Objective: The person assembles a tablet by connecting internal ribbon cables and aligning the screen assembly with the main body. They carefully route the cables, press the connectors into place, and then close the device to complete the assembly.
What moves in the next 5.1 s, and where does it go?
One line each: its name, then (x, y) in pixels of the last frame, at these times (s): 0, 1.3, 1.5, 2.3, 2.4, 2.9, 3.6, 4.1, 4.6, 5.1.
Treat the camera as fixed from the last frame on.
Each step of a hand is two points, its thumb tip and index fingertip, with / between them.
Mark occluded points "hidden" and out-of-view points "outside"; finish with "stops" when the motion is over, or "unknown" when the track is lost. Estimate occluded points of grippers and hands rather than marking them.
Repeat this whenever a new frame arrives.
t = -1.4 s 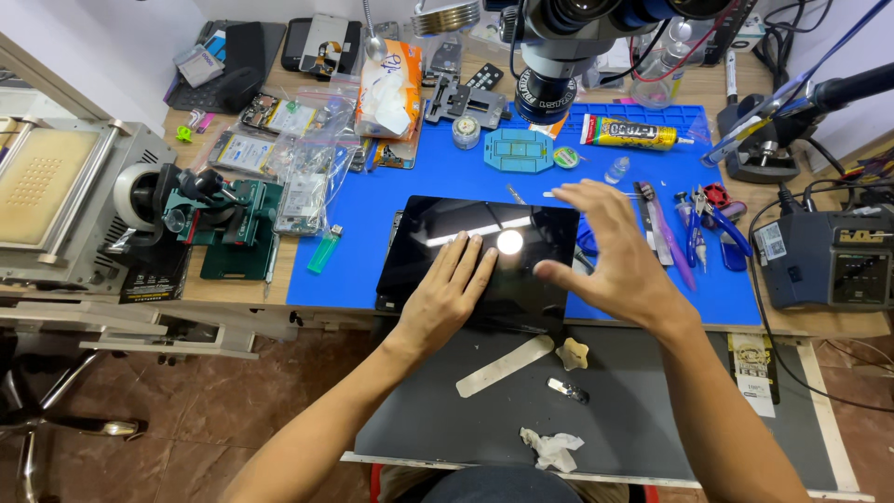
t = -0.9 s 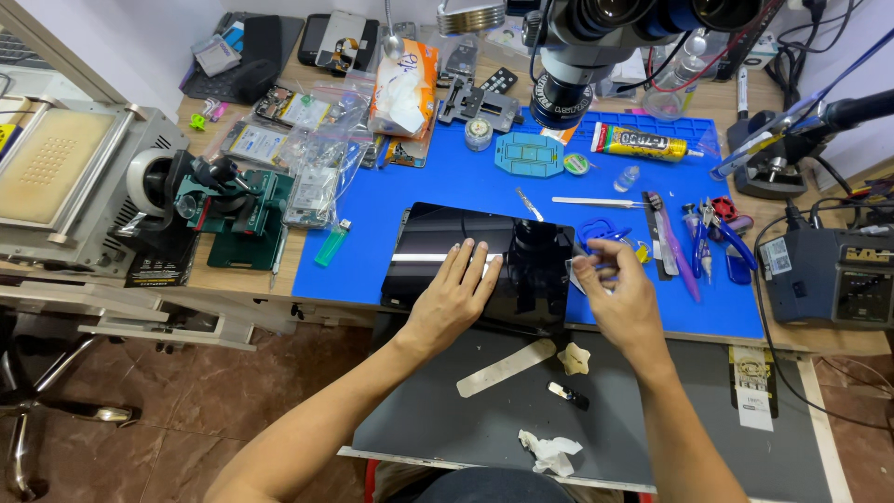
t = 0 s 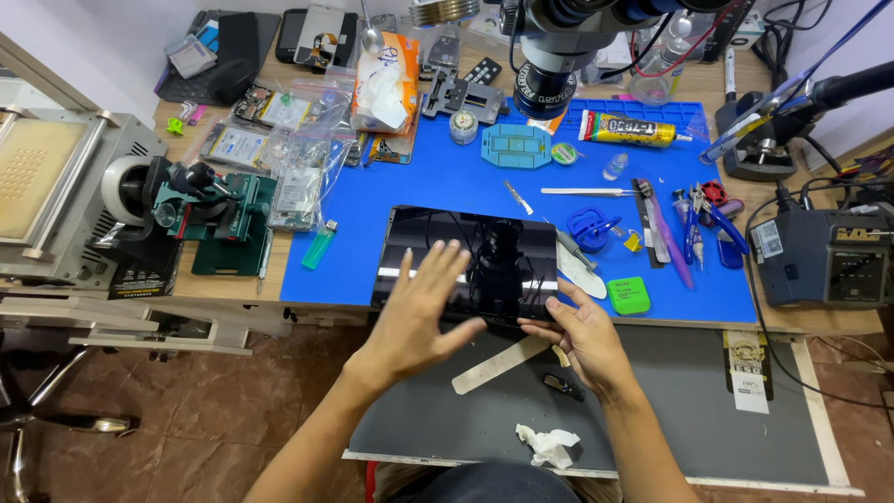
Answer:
black tablet: (467, 265) (465, 267) (464, 266) (465, 267) (465, 266) (468, 267) (464, 267) (464, 268) (466, 266) (449, 286)
left hand: (487, 335)/(471, 262) (381, 291)/(377, 275) (382, 292)/(377, 275) (389, 290)/(379, 277) (391, 291)/(379, 278) (398, 306)/(382, 285) (396, 310)/(380, 284) (397, 308)/(380, 284) (423, 340)/(412, 327) (414, 336)/(439, 326)
right hand: (551, 309)/(548, 288) (547, 309)/(555, 291) (547, 310)/(555, 291) (546, 312)/(557, 291) (542, 314)/(556, 291) (547, 314)/(559, 289) (540, 320)/(554, 290) (546, 318)/(564, 289) (541, 282)/(544, 253) (471, 228)/(484, 231)

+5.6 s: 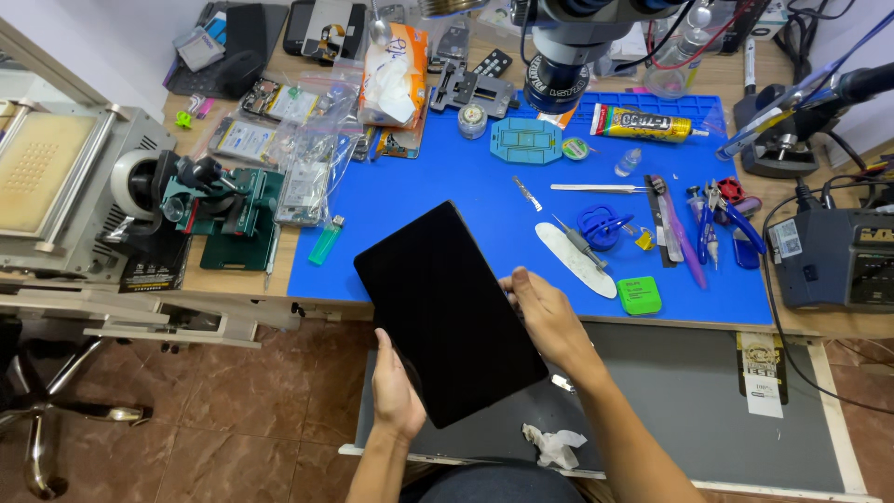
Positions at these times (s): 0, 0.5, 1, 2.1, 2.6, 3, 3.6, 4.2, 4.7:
black tablet: (450, 313) (472, 314) (469, 331) (471, 258) (503, 285) (499, 293) (471, 278) (471, 261) (452, 242)
left hand: (380, 337)/(408, 326) (414, 308)/(453, 295) (428, 318)/(462, 312) (400, 293)/(441, 261) (441, 304)/(405, 242) (443, 306)/(387, 231) (372, 259)/(366, 223) (364, 249)/(368, 219) (351, 236)/(395, 212)
right hand: (522, 276)/(497, 301) (575, 261)/(535, 249) (552, 250)/(535, 222) (616, 308)/(568, 274) (630, 295)/(585, 291) (619, 280)/(572, 270) (618, 274)/(559, 268) (580, 303)/(558, 261) (515, 301)/(503, 280)

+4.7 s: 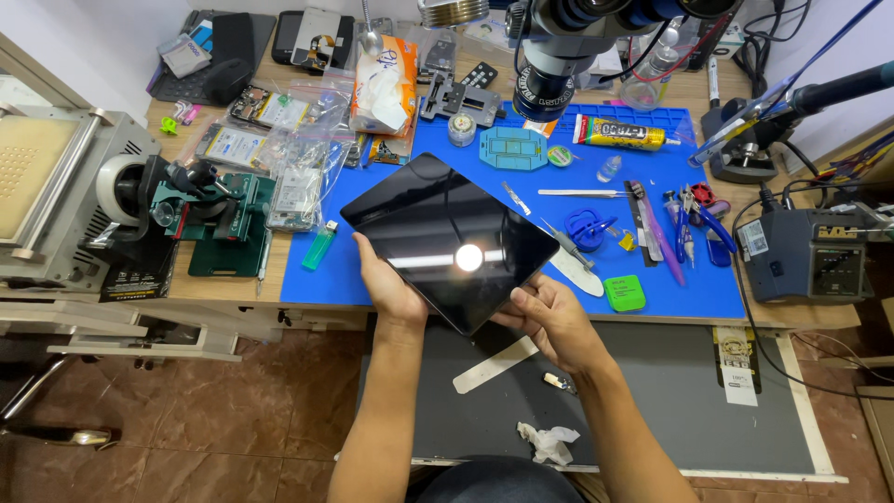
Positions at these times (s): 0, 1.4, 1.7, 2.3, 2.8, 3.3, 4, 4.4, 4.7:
black tablet: (450, 242) (435, 252) (449, 311) (487, 327) (482, 329) (461, 286) (456, 275) stops
left hand: (350, 237)/(392, 214) (343, 231)/(383, 208) (397, 257)/(436, 243) (412, 272)/(442, 292) (416, 278)/(453, 278) (407, 236)/(450, 243) (398, 216)/(442, 224) stops
right hand: (513, 297)/(500, 278) (600, 283)/(559, 320) (572, 291)/(526, 261) (583, 281)/(559, 244) (567, 300)/(559, 265) (558, 204)/(520, 204) (553, 190)/(512, 195) stops

